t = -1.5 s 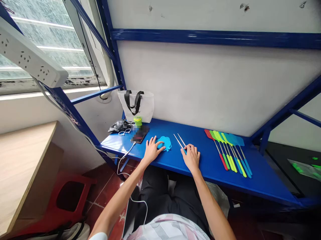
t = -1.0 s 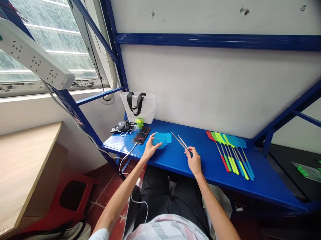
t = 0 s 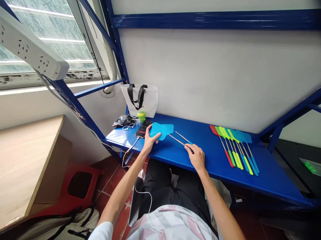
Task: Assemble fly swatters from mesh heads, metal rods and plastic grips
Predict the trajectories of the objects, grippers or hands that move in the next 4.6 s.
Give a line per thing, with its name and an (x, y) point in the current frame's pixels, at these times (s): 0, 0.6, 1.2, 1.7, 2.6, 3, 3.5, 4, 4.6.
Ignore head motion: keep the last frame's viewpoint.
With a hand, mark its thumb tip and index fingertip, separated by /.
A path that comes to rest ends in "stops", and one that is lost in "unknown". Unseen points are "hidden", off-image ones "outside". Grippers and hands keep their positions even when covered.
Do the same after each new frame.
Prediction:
blue mesh swatter head: (159, 131) (160, 132) (165, 134) (168, 136) (172, 126) (183, 123) (172, 125) stops
blue mesh swatter head: (169, 129) (169, 129) (169, 129) (169, 129) (169, 129) (169, 133) (169, 139) (169, 148) (167, 131)
metal rod with blue grip: (184, 145) (185, 145) (186, 148) (191, 151) (184, 147) (188, 141) (181, 143) stops
metal rod with blue grip: (189, 142) (189, 142) (189, 142) (189, 142) (189, 142) (189, 142) (189, 142) (194, 139) (195, 137)
left hand: (161, 133)/(153, 124) (161, 133)/(155, 123) (166, 137)/(160, 125) (169, 137)/(163, 128) (170, 143)/(170, 133) (169, 140)/(167, 136) (163, 142)/(159, 130) (163, 154)/(165, 136) (163, 134)/(160, 130)
right hand: (186, 147)/(184, 145) (188, 146)/(184, 144) (186, 147)/(182, 146) (183, 148)/(181, 145) (185, 147)/(185, 151) (188, 145)/(188, 146) (181, 147)/(180, 141) (194, 143)/(194, 141) (196, 141)/(194, 137)

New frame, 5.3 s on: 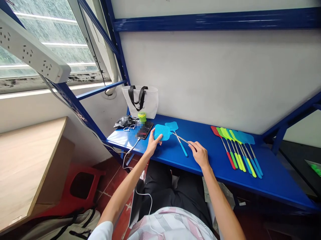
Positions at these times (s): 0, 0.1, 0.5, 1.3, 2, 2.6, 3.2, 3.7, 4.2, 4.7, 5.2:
blue mesh swatter head: (162, 133) (162, 133) (164, 134) (175, 139) (175, 141) (167, 123) (185, 128) stops
metal rod with blue grip: (181, 144) (181, 144) (181, 144) (181, 144) (181, 144) (181, 144) (177, 145) (173, 147) stops
metal rod with blue grip: (189, 143) (188, 143) (191, 143) (200, 151) (198, 152) (188, 145) (187, 146) (185, 147) stops
left hand: (162, 134)/(157, 128) (162, 134)/(157, 128) (165, 136)/(158, 125) (173, 142)/(168, 131) (173, 146)/(171, 145) (164, 134)/(161, 129) (181, 154)/(180, 154) (177, 152)/(179, 148) (168, 144)/(169, 139) stops
right hand: (190, 144)/(187, 142) (190, 145)/(187, 142) (192, 145)/(187, 141) (186, 146)/(185, 146) (187, 148)/(183, 148) (188, 146)/(186, 145) (187, 148)/(184, 145) (184, 149)/(180, 148) (191, 146)/(187, 140) (186, 149)/(181, 144) (187, 147)/(186, 142)

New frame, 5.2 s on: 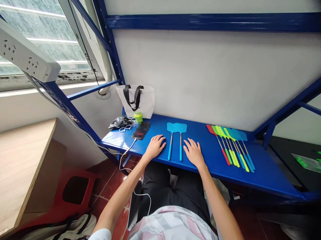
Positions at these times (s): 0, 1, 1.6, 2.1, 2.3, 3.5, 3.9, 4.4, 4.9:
left hand: (166, 143)/(167, 139) (166, 143)/(167, 139) (165, 143)/(167, 139) (166, 143)/(167, 139) (166, 143)/(167, 139) (166, 143)/(167, 139) (166, 143)/(167, 139) (166, 143)/(167, 139) (167, 145)/(173, 143)

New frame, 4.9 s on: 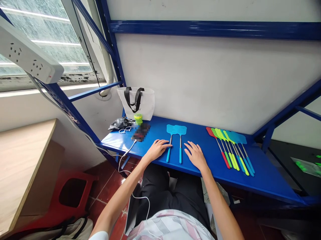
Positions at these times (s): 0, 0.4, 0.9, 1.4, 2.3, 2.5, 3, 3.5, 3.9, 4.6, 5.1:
blue mesh swatter head: (181, 130) (181, 130) (161, 124) (158, 125) (141, 126) (115, 122) (114, 122) (136, 130) (148, 131) (153, 131) (152, 132)
metal rod with blue grip: (181, 149) (181, 148) (177, 147) (173, 159) (175, 147) (170, 143) (181, 141) (179, 145) (177, 148) (180, 150) (181, 150)
left hand: (166, 147)/(173, 146) (168, 148)/(172, 142) (170, 141)/(174, 141) (168, 138)/(170, 144) (163, 135)/(168, 143) (137, 126)/(145, 133) (138, 124)/(145, 129) (160, 134)/(169, 140) (172, 140)/(178, 141) (175, 144)/(178, 146) (172, 142)/(176, 146)
right hand: (186, 149)/(183, 144) (180, 145)/(183, 150) (176, 147)/(176, 150) (169, 152)/(173, 163) (179, 150)/(178, 155) (189, 150)/(188, 156) (207, 149)/(206, 151) (188, 149)/(187, 151) (177, 147)/(174, 149) stops

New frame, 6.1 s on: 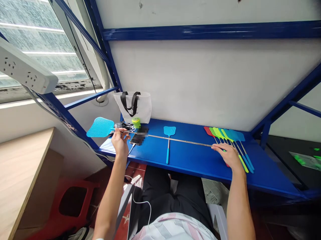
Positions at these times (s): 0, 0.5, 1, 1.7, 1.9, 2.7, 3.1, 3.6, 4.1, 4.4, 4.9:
blue mesh swatter head: (101, 127) (101, 128) (103, 130) (133, 133) (134, 134) (152, 140) (159, 131) (154, 135) (138, 132) (114, 128) (101, 128)
metal rod with blue grip: (175, 139) (175, 139) (176, 140) (178, 145) (178, 144) (180, 153) (182, 150) (177, 154) (180, 148) (172, 141) (173, 139)
left hand: (117, 125)/(123, 131) (112, 126)/(123, 131) (117, 128)/(126, 133) (148, 134)/(155, 137) (151, 136)/(159, 139) (169, 144)/(177, 146) (174, 146)/(178, 144) (167, 143)/(172, 146) (161, 138)/(166, 142) (134, 130)/(140, 135) (121, 126)/(128, 131)
right hand: (213, 146)/(211, 146) (215, 146)/(215, 146) (216, 147)/(215, 146) (195, 148)/(193, 149) (191, 147)/(189, 148) (172, 149)/(171, 152) (177, 145)/(175, 146) (172, 150)/(171, 155) (181, 148)/(179, 149) (193, 145)/(191, 146) (210, 145)/(209, 145)

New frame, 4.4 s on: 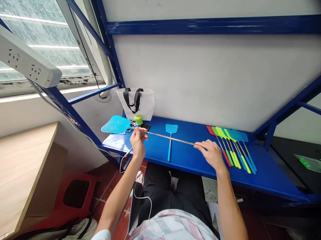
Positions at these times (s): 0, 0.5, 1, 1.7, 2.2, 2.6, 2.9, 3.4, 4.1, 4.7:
blue mesh swatter head: (116, 125) (104, 123) (106, 127) (144, 137) (149, 132) (158, 128) (168, 127) (173, 128) (177, 128) (177, 128)
metal rod with blue grip: (174, 139) (175, 137) (177, 137) (185, 146) (179, 151) (177, 163) (185, 156) (180, 148) stops
left hand: (137, 127)/(142, 132) (124, 122)/(130, 127) (128, 126)/(135, 130) (167, 141)/(175, 142) (174, 142)/(182, 146) (169, 138)/(178, 146) (174, 145)/(176, 148) (169, 147)/(172, 143) (168, 147)/(170, 141) (168, 146)/(169, 142)
right hand: (195, 145)/(193, 145) (212, 145)/(211, 145) (215, 144)/(212, 142) (184, 147)/(183, 147) (176, 148)/(172, 147) (172, 157)/(176, 163) (179, 149)/(184, 156) (182, 144)/(180, 146) (181, 150)/(175, 144) (182, 148)/(180, 143)

